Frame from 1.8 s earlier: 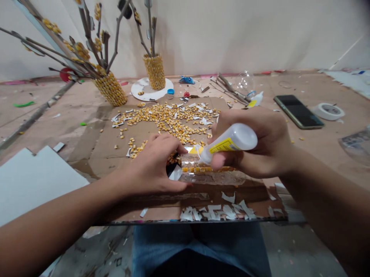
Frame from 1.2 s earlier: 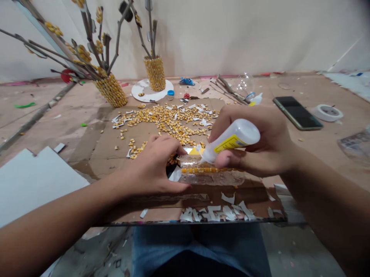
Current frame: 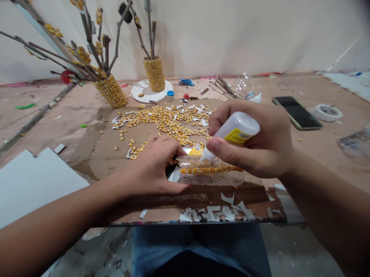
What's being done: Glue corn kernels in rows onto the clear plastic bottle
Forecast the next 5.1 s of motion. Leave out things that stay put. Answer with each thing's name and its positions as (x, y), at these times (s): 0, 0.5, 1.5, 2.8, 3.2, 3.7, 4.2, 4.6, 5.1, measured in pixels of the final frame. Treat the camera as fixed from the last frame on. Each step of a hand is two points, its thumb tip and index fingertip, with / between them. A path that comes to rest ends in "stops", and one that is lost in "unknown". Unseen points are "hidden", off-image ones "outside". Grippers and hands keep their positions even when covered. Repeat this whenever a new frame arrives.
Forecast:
white glue bottle with yellow label: (231, 135) (230, 136) (227, 141) (236, 150) (244, 135) (230, 130) (229, 129) (225, 139) (221, 152)
right hand: (198, 156)/(218, 143) (210, 173)/(223, 149) (202, 164)/(223, 154) (206, 167)/(230, 163) (207, 163)/(239, 151) (207, 151)/(228, 145) (207, 141)/(228, 146) (200, 153)/(218, 140) (203, 165)/(216, 152)

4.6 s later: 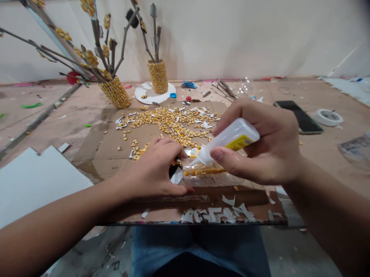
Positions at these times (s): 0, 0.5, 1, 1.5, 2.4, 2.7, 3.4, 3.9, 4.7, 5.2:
white glue bottle with yellow label: (228, 142) (224, 153) (227, 151) (231, 147) (242, 142) (240, 141) (237, 140) (246, 136) (242, 137) (242, 137)
right hand: (204, 155)/(222, 142) (206, 166)/(220, 154) (212, 164)/(224, 152) (217, 159)/(229, 150) (225, 150)/(240, 144) (226, 152)/(237, 141) (229, 155)/(238, 141) (232, 147)/(243, 139) (219, 168)/(238, 150) (218, 155)/(238, 154)

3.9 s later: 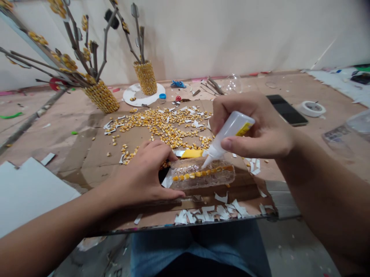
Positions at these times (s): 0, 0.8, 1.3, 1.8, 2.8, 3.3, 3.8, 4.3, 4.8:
white glue bottle with yellow label: (229, 135) (223, 137) (224, 137) (225, 143) (243, 134) (234, 143) (241, 138) (243, 140) (250, 144)
right hand: (217, 147)/(226, 138) (201, 171)/(222, 150) (202, 156)/(221, 154) (203, 164)/(221, 161) (215, 158)/(230, 143) (210, 169)/(225, 154) (213, 165)/(233, 151) (218, 159)/(235, 149) (235, 162)/(239, 150)

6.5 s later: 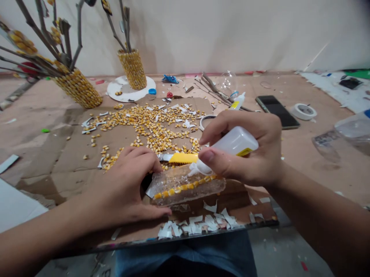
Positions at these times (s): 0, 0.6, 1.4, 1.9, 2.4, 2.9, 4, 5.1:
white glue bottle with yellow label: (226, 149) (234, 150) (243, 148) (236, 144) (238, 142) (227, 148) (237, 140) (236, 143)
left hand: (168, 208)/(157, 177) (169, 207)/(157, 177) (170, 205)/(157, 178) (170, 206)/(158, 177) (170, 205)/(157, 177) (169, 204)/(157, 177) (167, 201)/(157, 176) (166, 199)/(157, 176)
right hand: (187, 163)/(210, 155) (191, 177)/(222, 162) (204, 171)/(231, 159) (197, 172)/(226, 156) (195, 164)/(230, 154) (193, 187)/(225, 156) (195, 153)/(232, 149) (192, 161)/(221, 148)

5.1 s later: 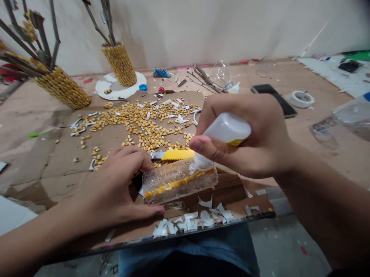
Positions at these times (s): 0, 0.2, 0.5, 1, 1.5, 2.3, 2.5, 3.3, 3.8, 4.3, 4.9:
white glue bottle with yellow label: (221, 137) (223, 136) (225, 137) (225, 131) (216, 132) (203, 124) (209, 121) (218, 136) (221, 139) (217, 141) (222, 139)
right hand: (175, 159)/(207, 144) (186, 144)/(203, 137) (199, 139)/(199, 134) (181, 139)/(212, 136) (187, 174)/(216, 135) (197, 140)/(197, 138) (191, 143)/(208, 137) (194, 175)/(220, 153) (197, 182)/(221, 157) (192, 181)/(222, 159) (194, 180)/(223, 156)

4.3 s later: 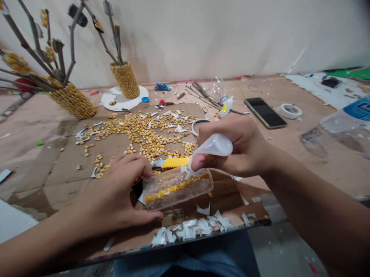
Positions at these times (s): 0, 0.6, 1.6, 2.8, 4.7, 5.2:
white glue bottle with yellow label: (210, 151) (214, 149) (220, 138) (194, 125) (204, 124) (201, 127)
clear plastic bottle with a row of corn kernels: (177, 188) (177, 189) (178, 187) (149, 176) (72, 129) (69, 127)
left hand: (161, 207)/(148, 184) (161, 208)/(148, 184) (158, 206)/(148, 184) (126, 188)/(138, 142) (43, 125)/outside (135, 166)/(146, 163)
right hand: (189, 184)/(216, 166) (191, 183)/(217, 163) (198, 161)/(225, 150) (193, 129)/(197, 128) (201, 129)/(205, 123) (196, 129)/(203, 128)

